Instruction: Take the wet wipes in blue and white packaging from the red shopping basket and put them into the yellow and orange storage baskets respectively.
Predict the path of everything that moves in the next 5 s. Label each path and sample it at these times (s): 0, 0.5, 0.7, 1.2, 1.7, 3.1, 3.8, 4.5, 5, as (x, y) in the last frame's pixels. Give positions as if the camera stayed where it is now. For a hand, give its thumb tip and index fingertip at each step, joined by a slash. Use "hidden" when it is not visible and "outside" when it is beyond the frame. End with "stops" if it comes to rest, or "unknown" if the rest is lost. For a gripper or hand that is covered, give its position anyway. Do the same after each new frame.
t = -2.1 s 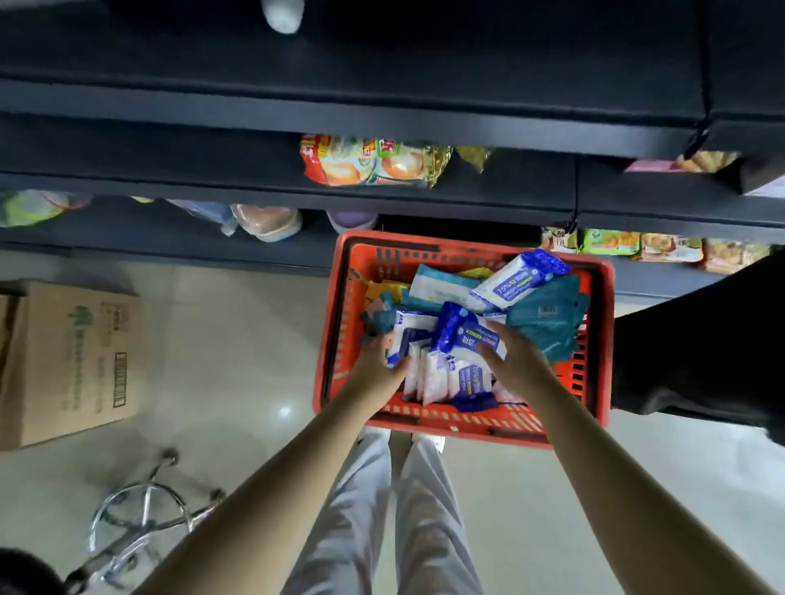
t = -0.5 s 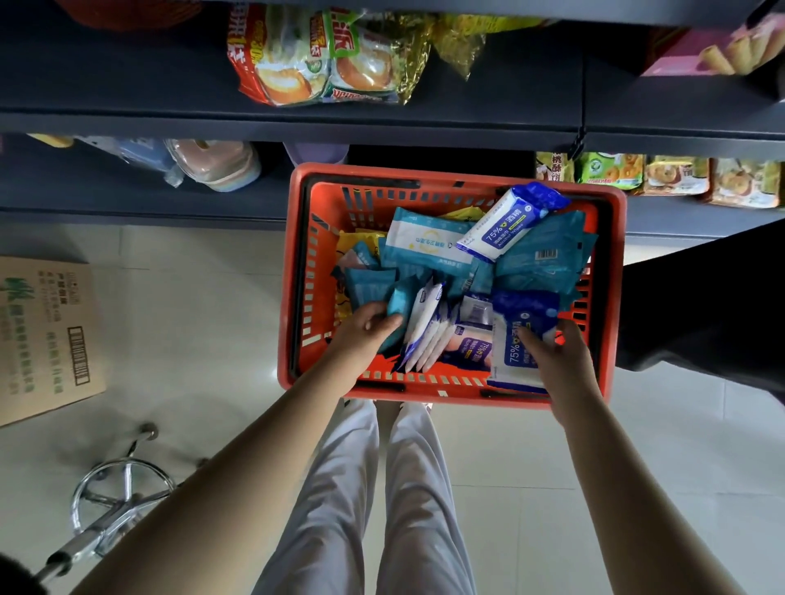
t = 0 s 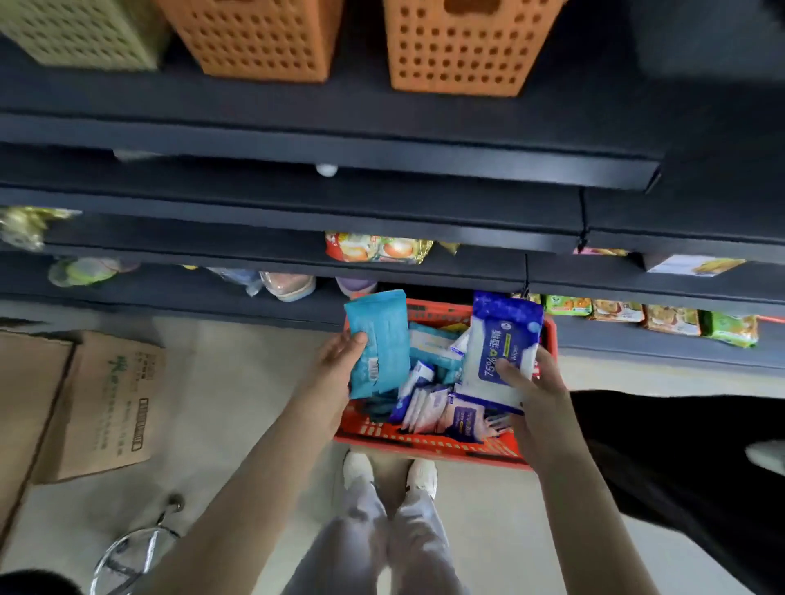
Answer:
blue and white alcohol wipes pack: (500, 350) (181, 88) outside outside outside outside stops
teal wet wipes pack: (378, 343) outside outside outside outside outside outside outside outside
orange perforated storage basket: (466, 43) (466, 43) (466, 43) (466, 43) (466, 43) (466, 43) (466, 43) (466, 43) outside
left hand: (369, 332)/(372, 338) outside outside outside outside outside outside outside outside
right hand: (496, 362)/(503, 343) (170, 96)/(197, 81) outside outside outside outside outside outside outside

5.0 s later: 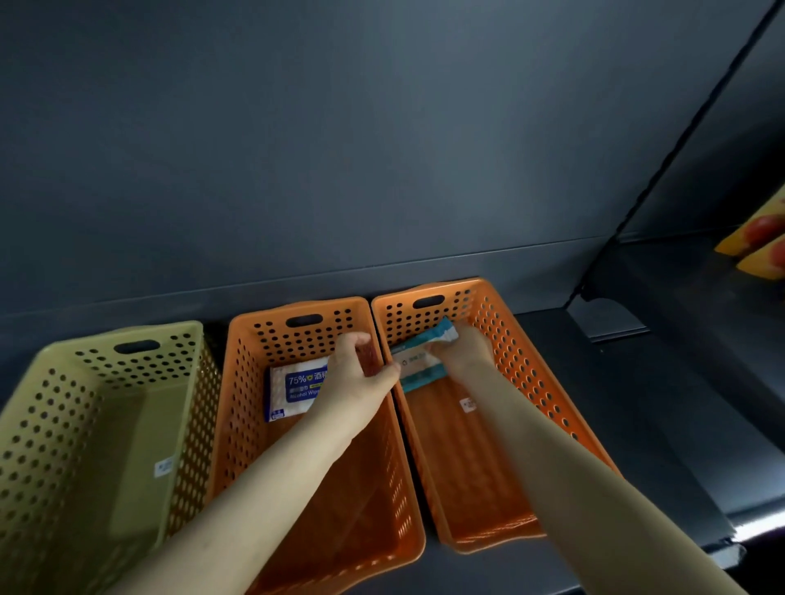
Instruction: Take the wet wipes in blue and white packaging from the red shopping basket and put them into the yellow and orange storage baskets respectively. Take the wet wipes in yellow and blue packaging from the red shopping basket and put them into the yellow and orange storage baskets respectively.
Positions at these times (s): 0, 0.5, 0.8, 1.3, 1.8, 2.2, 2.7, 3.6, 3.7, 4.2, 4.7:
left hand: (395, 358)/(370, 331) (394, 359)/(369, 330) (352, 401)/(350, 375) outside outside outside outside outside outside outside unknown
right hand: (431, 340)/(440, 337) (422, 359)/(424, 342) (442, 363)/(449, 335) outside outside outside outside outside outside outside outside

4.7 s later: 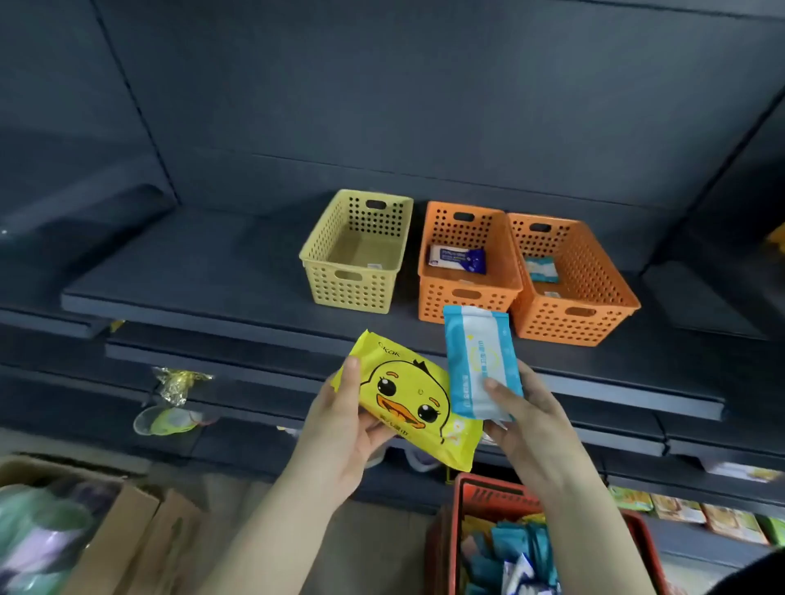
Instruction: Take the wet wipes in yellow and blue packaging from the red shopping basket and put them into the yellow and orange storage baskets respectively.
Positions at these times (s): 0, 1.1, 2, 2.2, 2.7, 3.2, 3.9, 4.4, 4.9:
teal wet wipes pack: (482, 363) (536, 237) (543, 275) stops
yellow duck wipes pack: (411, 399) (435, 226) (452, 207) (451, 207) (450, 202) (395, 182) (370, 197) (369, 230) (371, 239)
left hand: (359, 357)/(380, 363) (410, 193)/(418, 204) (430, 190)/(436, 191) (428, 190)/(435, 191) (428, 186)/(433, 186) (364, 168)/(375, 168) (330, 184)/(330, 181) (329, 202)/(338, 200) (332, 201)/(339, 202)
right hand: (485, 381)/(484, 351) (565, 225)/(564, 234) (547, 279)/(550, 269) (546, 283)/(547, 270) (537, 252)/(546, 252) (436, 172)/(423, 179) (409, 183)/(395, 200) (397, 208)/(393, 224) (369, 234)/(380, 230)

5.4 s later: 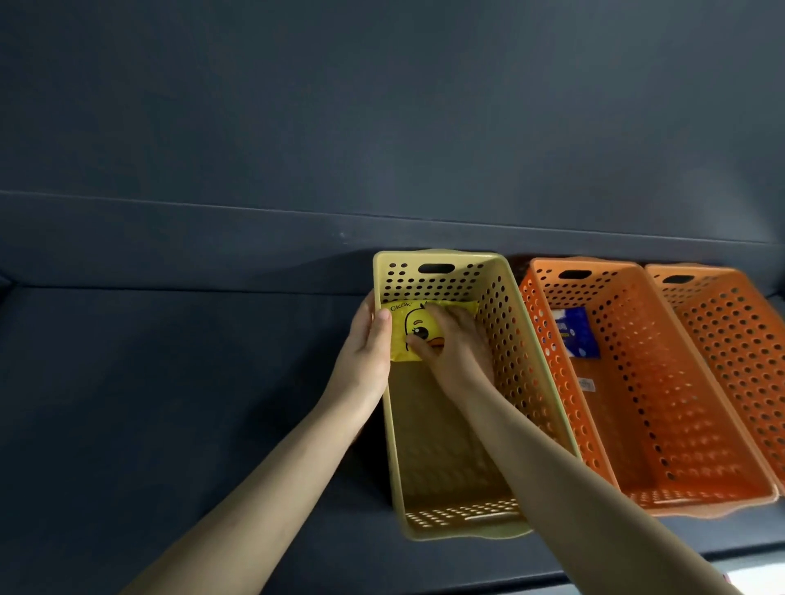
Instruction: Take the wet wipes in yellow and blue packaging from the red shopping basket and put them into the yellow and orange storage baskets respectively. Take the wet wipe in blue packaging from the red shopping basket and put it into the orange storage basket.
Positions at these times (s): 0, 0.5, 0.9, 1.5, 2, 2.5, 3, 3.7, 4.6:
blue and white alcohol wipes pack: hidden hidden hidden outside outside outside outside outside (701, 404)
blue and white alcohol wipes pack: hidden hidden hidden outside outside outside outside outside (597, 461)
left hand: (383, 307)/(382, 286) (403, 336)/(368, 287) outside outside outside outside outside outside (547, 447)/(533, 432)
right hand: (410, 334)/(429, 300) (494, 369)/(497, 326) outside outside outside outside outside outside (731, 401)/(743, 382)

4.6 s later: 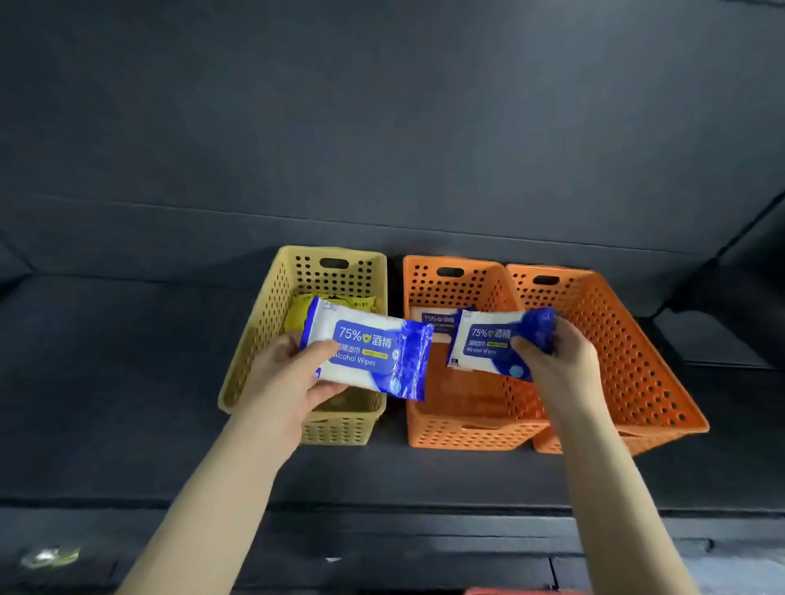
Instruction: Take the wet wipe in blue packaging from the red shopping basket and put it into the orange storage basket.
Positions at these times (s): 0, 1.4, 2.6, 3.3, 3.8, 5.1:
blue and white alcohol wipes pack: (500, 342) (439, 357) stops
blue and white alcohol wipes pack: (367, 348) (363, 285) (456, 394) (448, 392) (447, 391) (457, 565)
left hand: (336, 341)/(330, 333) (342, 287)/(328, 281) (421, 325)/(384, 280) (418, 324)/(384, 280) (419, 324)/(385, 281) outside
right hand: (515, 335)/(526, 321) (437, 361)/(439, 329) (465, 389)/(457, 371) (454, 385)/(455, 352) (439, 409)/(429, 373) outside

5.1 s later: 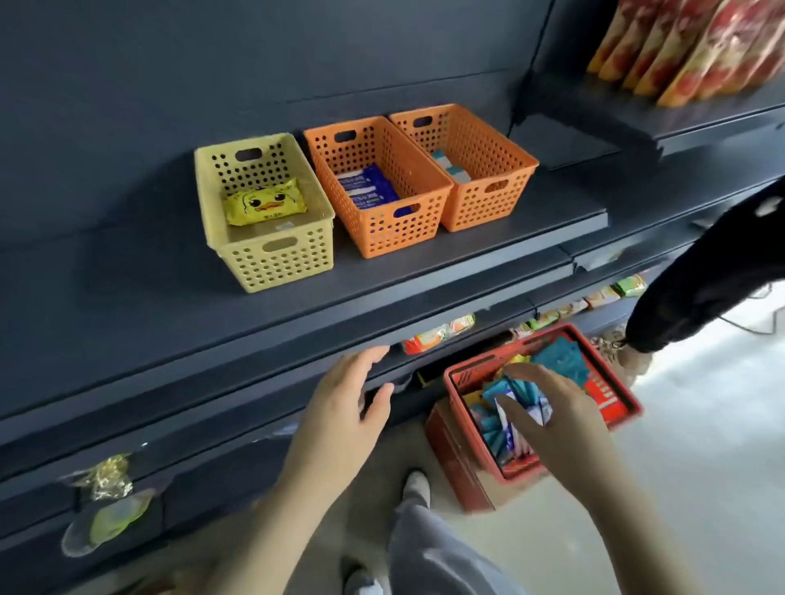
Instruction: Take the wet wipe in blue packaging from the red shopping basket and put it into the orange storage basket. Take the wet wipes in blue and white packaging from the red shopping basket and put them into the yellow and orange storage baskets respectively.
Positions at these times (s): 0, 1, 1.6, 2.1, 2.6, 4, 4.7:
blue and white alcohol wipes pack: (510, 423) (510, 423) (506, 416) (536, 365) (528, 330) (378, 151) (379, 178)
teal wet wipes pack: hidden (536, 375) (537, 379) (581, 329) (580, 297) (468, 118) (471, 194)
left hand: (390, 385)/(391, 344) (506, 403)/(489, 400) (504, 409)/(500, 411) (531, 348)/(529, 355) (522, 293)/(518, 305) (359, 109)/(369, 136) (362, 146)/(363, 158)
right hand: (498, 404)/(498, 373) (547, 378)/(550, 380) (543, 384)/(544, 391) (600, 325)/(597, 341) (603, 281)/(572, 271) (484, 92)/(478, 110) (465, 190)/(461, 182)

